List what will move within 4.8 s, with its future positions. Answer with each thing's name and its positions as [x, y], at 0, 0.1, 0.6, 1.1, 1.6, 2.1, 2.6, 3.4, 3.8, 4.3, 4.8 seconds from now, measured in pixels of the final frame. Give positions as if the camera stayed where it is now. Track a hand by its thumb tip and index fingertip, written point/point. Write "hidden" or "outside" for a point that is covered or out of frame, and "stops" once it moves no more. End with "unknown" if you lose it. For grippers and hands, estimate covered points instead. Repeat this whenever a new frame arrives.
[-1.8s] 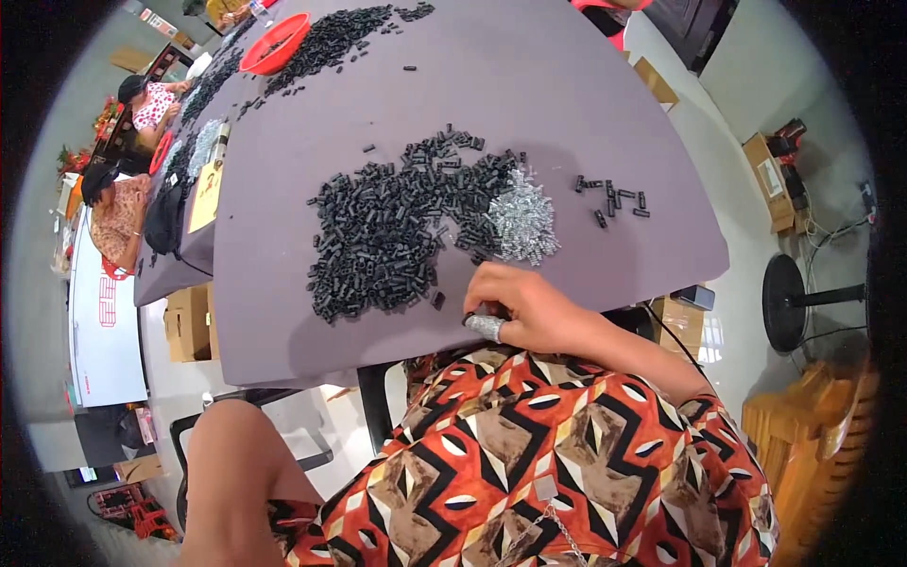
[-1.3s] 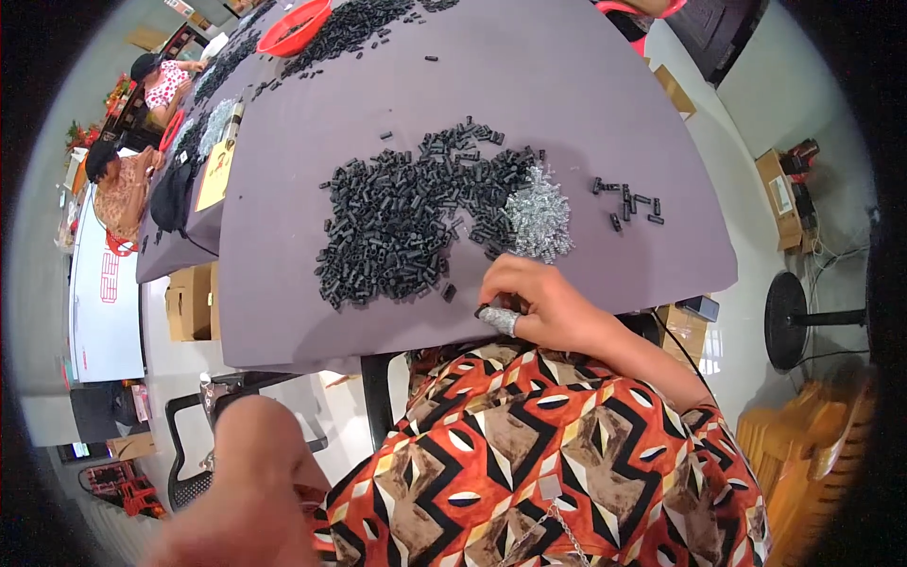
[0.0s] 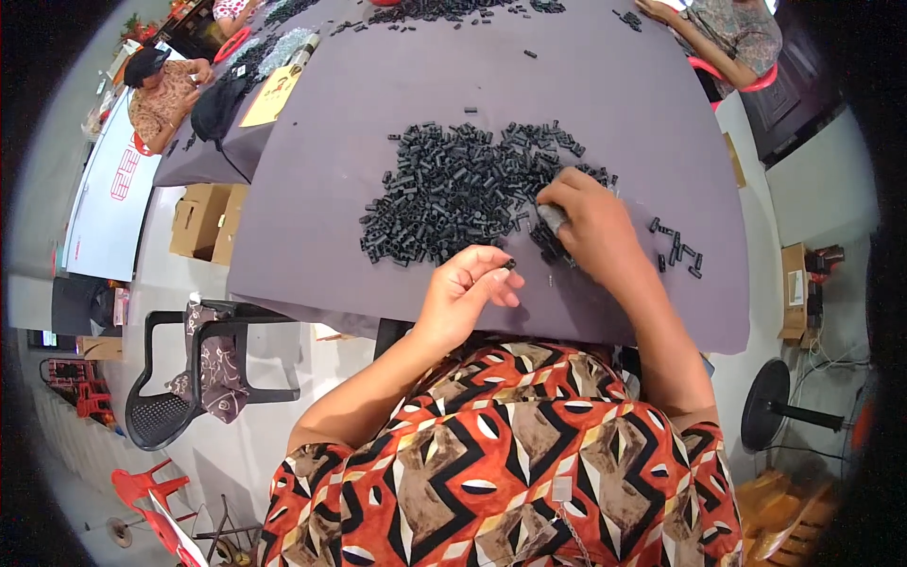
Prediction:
small black plastic tube: [509, 264] [506, 261] [504, 266] [521, 273] [523, 282] [540, 274] [546, 275] [548, 280] [571, 264] [597, 244] [663, 228]
left hand: [500, 273]/[509, 259] [500, 271]/[509, 257] [504, 273]/[507, 256] [514, 283]/[522, 270] [518, 289]/[524, 282] [532, 283]/[537, 278] [532, 282]/[539, 271] [531, 275]/[544, 280] [531, 282]/[541, 286] [519, 256]/[529, 247] [527, 241]/[532, 233]
right hand: [563, 217]/[549, 201] [547, 212]/[535, 201] [534, 218]/[531, 210] [551, 291]/[534, 272] [548, 291]/[540, 276] [559, 286]/[541, 253] [550, 300]/[543, 245] [523, 299]/[546, 275] [528, 301]/[541, 279] [584, 256]/[598, 245] [658, 242]/[668, 228]

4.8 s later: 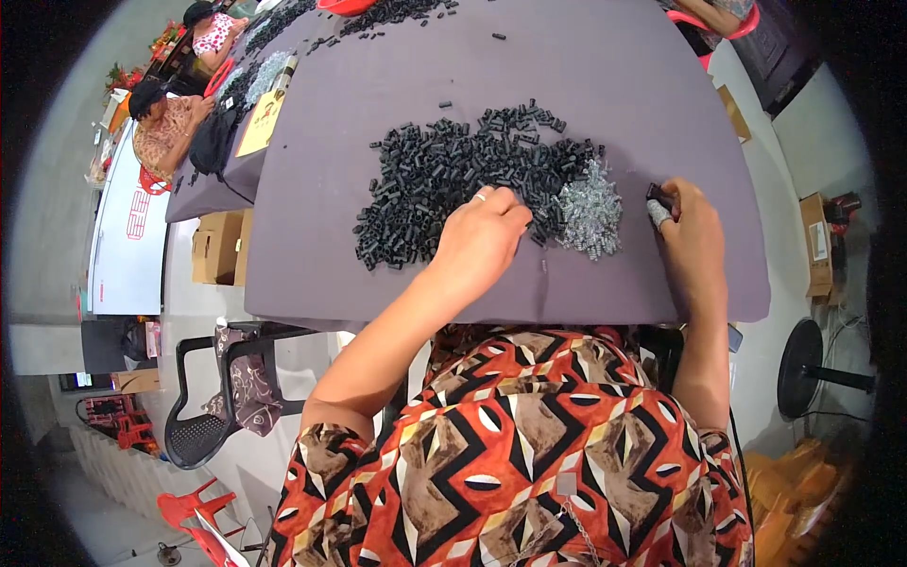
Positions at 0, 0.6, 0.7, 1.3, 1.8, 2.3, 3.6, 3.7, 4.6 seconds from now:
small black plastic tube: hidden hidden hidden hidden [498, 213] [470, 250] [508, 266] [508, 269] [497, 264]
left hand: [519, 228]/[523, 219] [488, 223]/[493, 214] [498, 228]/[504, 217] [507, 233]/[506, 223] [493, 224]/[491, 211] [461, 256]/[471, 244] [498, 269]/[504, 260] [501, 275]/[508, 264] [495, 272]/[500, 268]
right hand: [659, 211]/[668, 195] [559, 284]/[555, 264] [559, 283]/[552, 265] [576, 267]/[566, 247] [555, 280]/[544, 261] [511, 286]/[502, 271] [521, 275]/[525, 266] [522, 278]/[525, 269] [528, 216]/[514, 204]

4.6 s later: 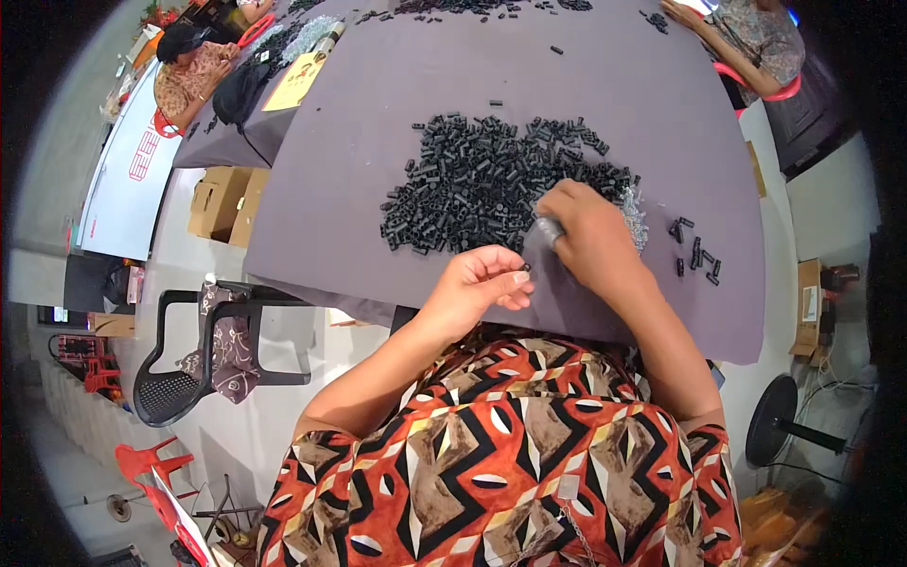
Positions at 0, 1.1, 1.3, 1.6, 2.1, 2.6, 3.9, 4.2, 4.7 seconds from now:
small black plastic tube: [523, 266] [546, 274] [546, 278] [547, 276] [554, 280] [558, 275] hidden [720, 235] [713, 232]
left hand: [520, 274]/[524, 271] [541, 282]/[545, 278] [540, 286]/[544, 282] [542, 283]/[546, 281] [544, 289]/[549, 290] [546, 287]/[551, 280] [502, 226]/[497, 195] [501, 202]/[500, 178] [518, 214]/[529, 187]
right hand: [561, 227]/[551, 212] [560, 285]/[553, 264] [561, 291]/[550, 275] [561, 286]/[555, 272] [581, 296]/[558, 271] [566, 303]/[558, 252] [675, 225]/[683, 218] [711, 237]/[714, 222] [713, 246]/[716, 223]

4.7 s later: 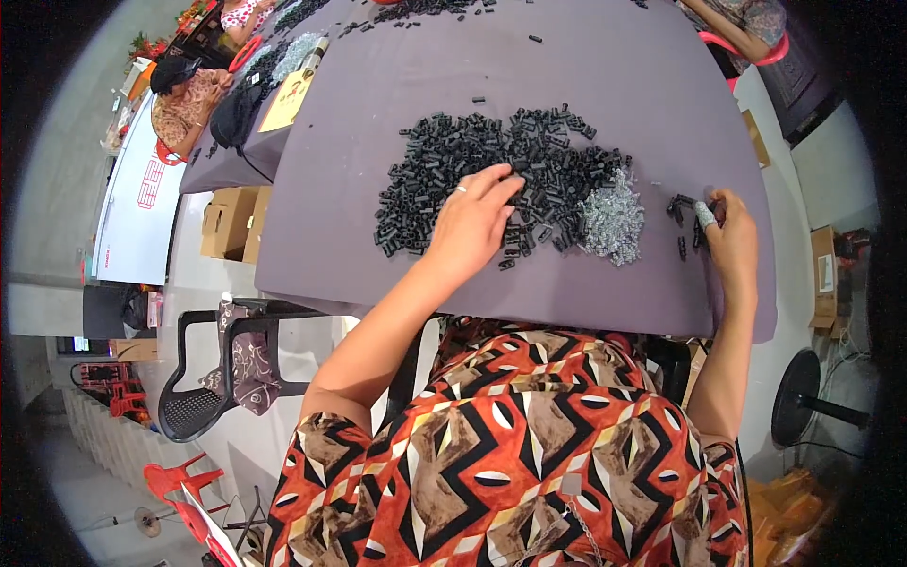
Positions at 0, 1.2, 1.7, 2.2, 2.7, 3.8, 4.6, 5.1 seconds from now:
small black plastic tube: hidden hidden hidden [553, 253] [538, 267] [540, 271] [524, 289] [523, 289]
tiny metal spring: hidden hidden hidden hidden [591, 259] [551, 272] hidden hidden
left hand: [510, 210]/[518, 182] [516, 261]/[521, 233] [541, 260]/[552, 243] [545, 260]/[549, 245] [532, 274]/[536, 256] [537, 280]/[539, 266] [523, 299]/[526, 285] [522, 297]/[521, 284]
right hand: [716, 221]/[717, 197] [619, 271]/[602, 239] [609, 290]/[590, 258] [617, 290]/[597, 254] [617, 291]/[602, 259] [573, 287]/[562, 263] [570, 276]/[564, 252] [562, 260]/[547, 245]

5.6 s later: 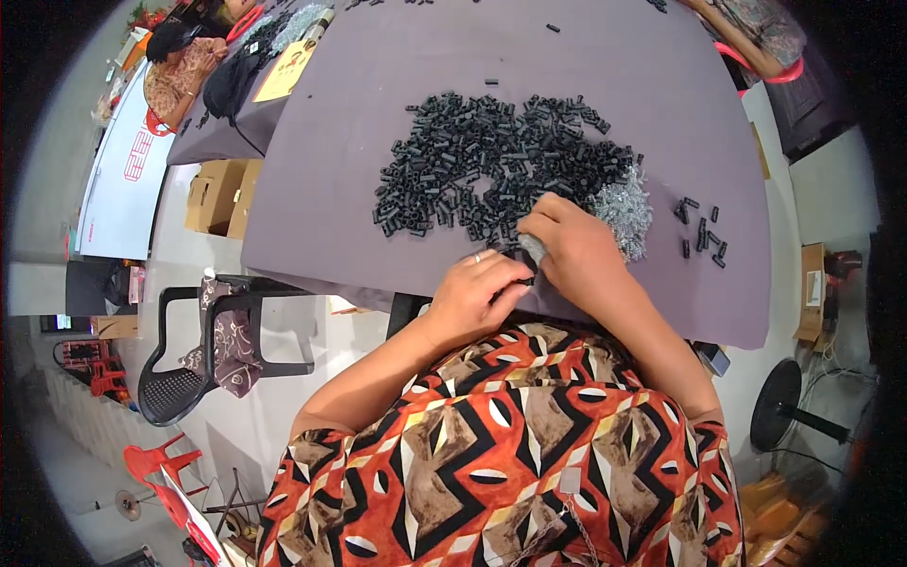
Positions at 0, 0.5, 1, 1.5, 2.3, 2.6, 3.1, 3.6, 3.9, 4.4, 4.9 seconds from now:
small black plastic tube: [526, 281] [527, 279] [527, 270] [525, 265] [541, 270] [551, 281] [553, 276] [549, 277] [552, 276] [557, 275] hidden
small black plastic cap: hidden hidden hidden [558, 226] [551, 271] hidden hidden hidden hidden hidden hidden
left hand: [523, 290]/[524, 277] [521, 285]/[529, 274] [527, 282]/[526, 268] [524, 273]/[526, 260] [538, 284]/[542, 274] [543, 284]/[549, 282] [541, 285]/[548, 283] [544, 288]/[549, 282] [550, 283]/[554, 279] [550, 280]/[554, 276] [552, 277]/[558, 285]
right hand: [544, 247]/[532, 232] [523, 236]/[521, 226] [564, 241]/[561, 220] [574, 242]/[573, 228] [560, 282]/[553, 266] [578, 293]/[564, 276] [582, 285]/[562, 243] [564, 284]/[564, 268] [568, 291]/[574, 272] [562, 293]/[568, 271] [547, 294]/[559, 273]

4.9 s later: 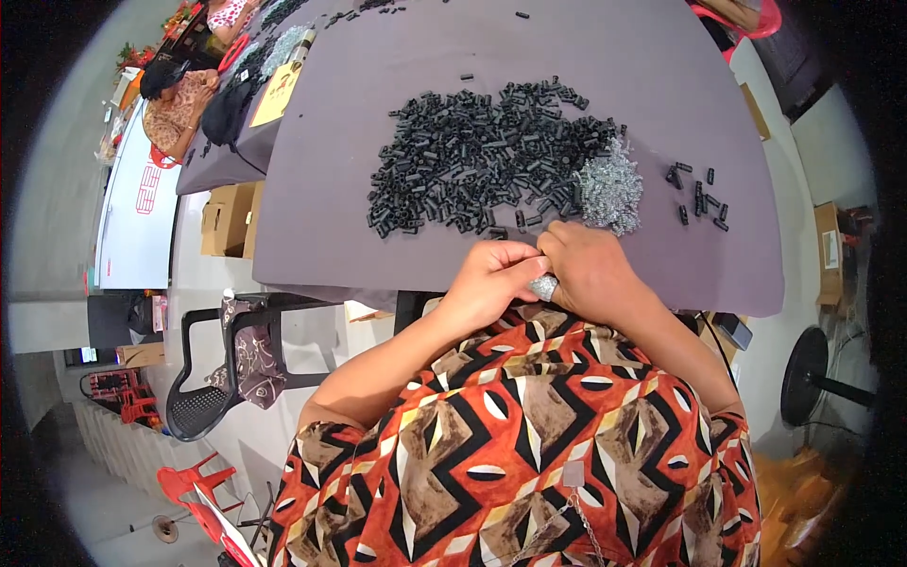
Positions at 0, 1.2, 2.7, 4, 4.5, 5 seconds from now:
small black plastic tube: hidden hidden [518, 211] [531, 221] [537, 237] [541, 269]
left hand: [545, 261]/[554, 268] [543, 212]/[536, 199] [513, 223]/[509, 212] [515, 209]/[524, 209] [530, 242]/[538, 228] [535, 277]/[539, 269]
right hand: [544, 278]/[552, 256] [668, 193]/[679, 169] [568, 214]/[560, 201] [550, 239]/[562, 228] [548, 252]/[560, 245] [553, 275]/[562, 263]

